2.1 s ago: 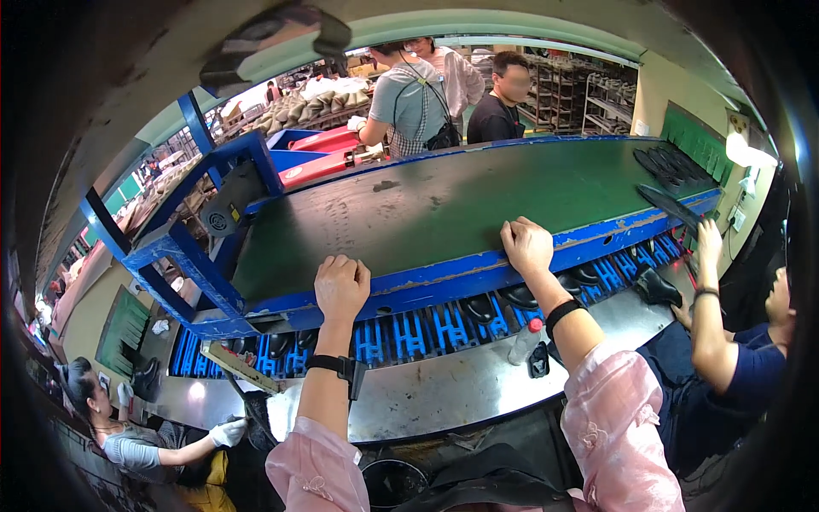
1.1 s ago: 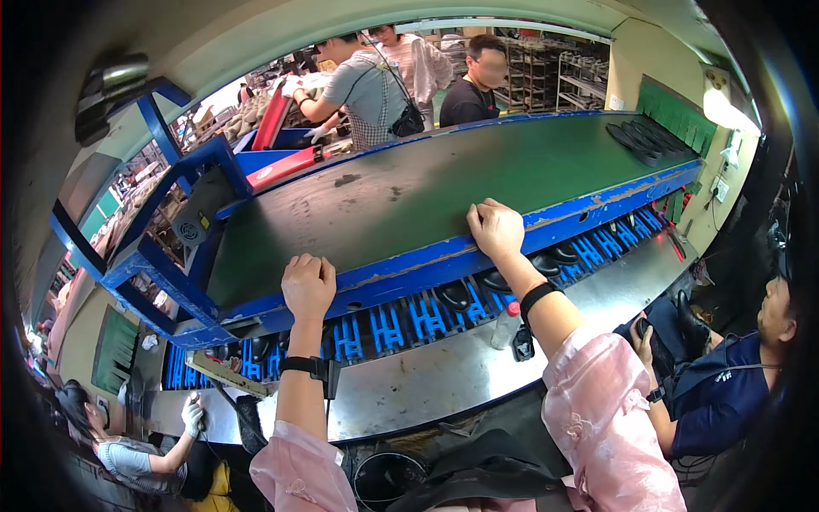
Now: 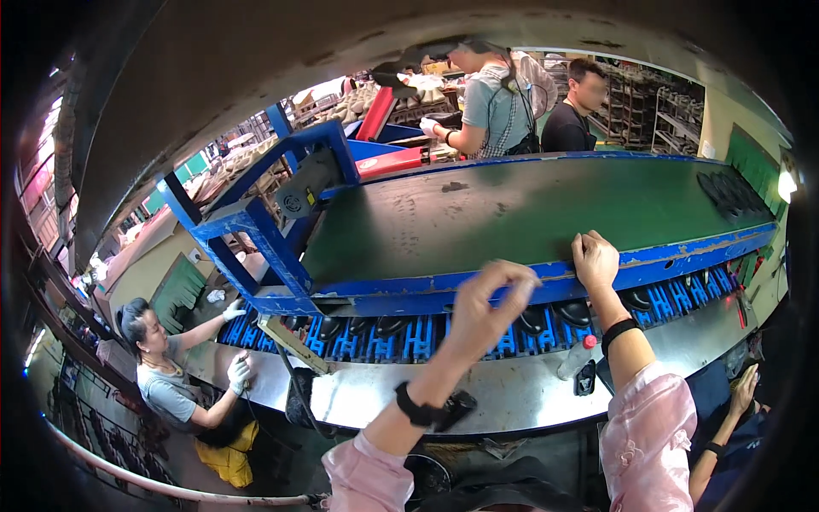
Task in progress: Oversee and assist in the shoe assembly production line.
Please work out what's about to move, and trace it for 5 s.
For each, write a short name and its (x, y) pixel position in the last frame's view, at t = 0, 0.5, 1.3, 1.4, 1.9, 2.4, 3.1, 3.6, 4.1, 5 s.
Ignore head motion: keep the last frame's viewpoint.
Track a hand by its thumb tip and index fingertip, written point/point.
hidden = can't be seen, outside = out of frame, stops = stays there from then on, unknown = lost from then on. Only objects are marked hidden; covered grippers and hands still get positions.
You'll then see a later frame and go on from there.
left hand: (526, 287)/(532, 283) outside outside outside outside/(664, 481) unknown
right hand: (578, 236)/(582, 249) (571, 233)/(575, 249) (572, 234)/(577, 249) (572, 235)/(576, 250) (574, 234)/(578, 248) (572, 235)/(577, 249) (568, 235)/(573, 249) (561, 235)/(565, 250) (564, 234)/(567, 249) (568, 237)/(571, 249)

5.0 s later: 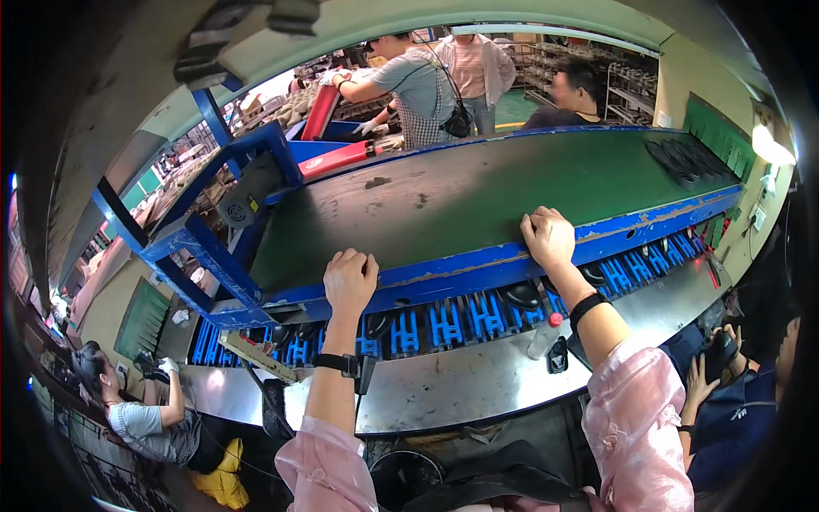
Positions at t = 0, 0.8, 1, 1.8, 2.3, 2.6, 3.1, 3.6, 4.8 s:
right hand: (526, 217)/(531, 228) (524, 218)/(530, 229) (524, 216)/(530, 227) (504, 215)/(513, 228) (514, 214)/(519, 228) (516, 211)/(521, 227) (518, 212)/(523, 227) (520, 211)/(526, 228) (536, 213)/(543, 227)

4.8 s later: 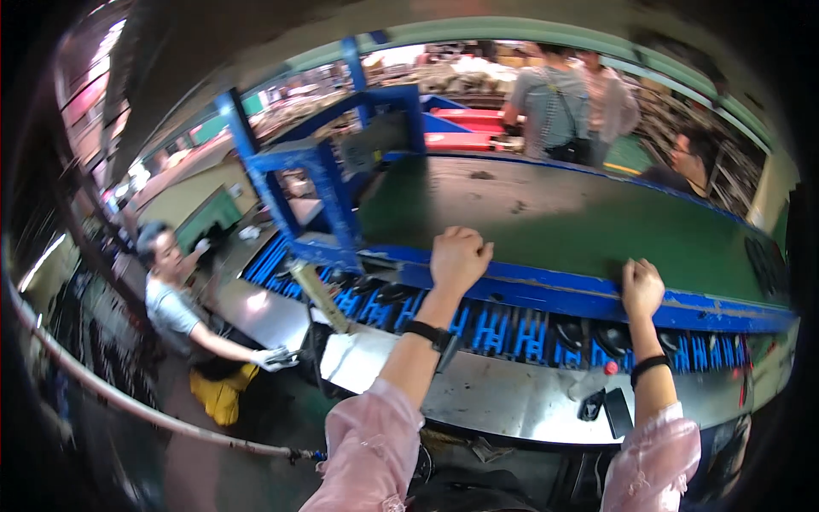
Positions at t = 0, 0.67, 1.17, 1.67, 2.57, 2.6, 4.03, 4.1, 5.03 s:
left hand: (489, 248)/(476, 254) (490, 244)/(481, 247) (497, 244)/(489, 245) (499, 242)/(490, 246) (490, 242)/(482, 248) (491, 243)/(483, 249) (474, 243)/(467, 252) (473, 242)/(466, 252) (480, 245)/(473, 254)
right hand: (631, 261)/(632, 276) (635, 254)/(636, 266) (640, 251)/(645, 258) (640, 252)/(642, 249) (629, 259)/(634, 273) (629, 260)/(634, 274) (619, 261)/(621, 273) (618, 261)/(621, 273) (624, 262)/(628, 275)

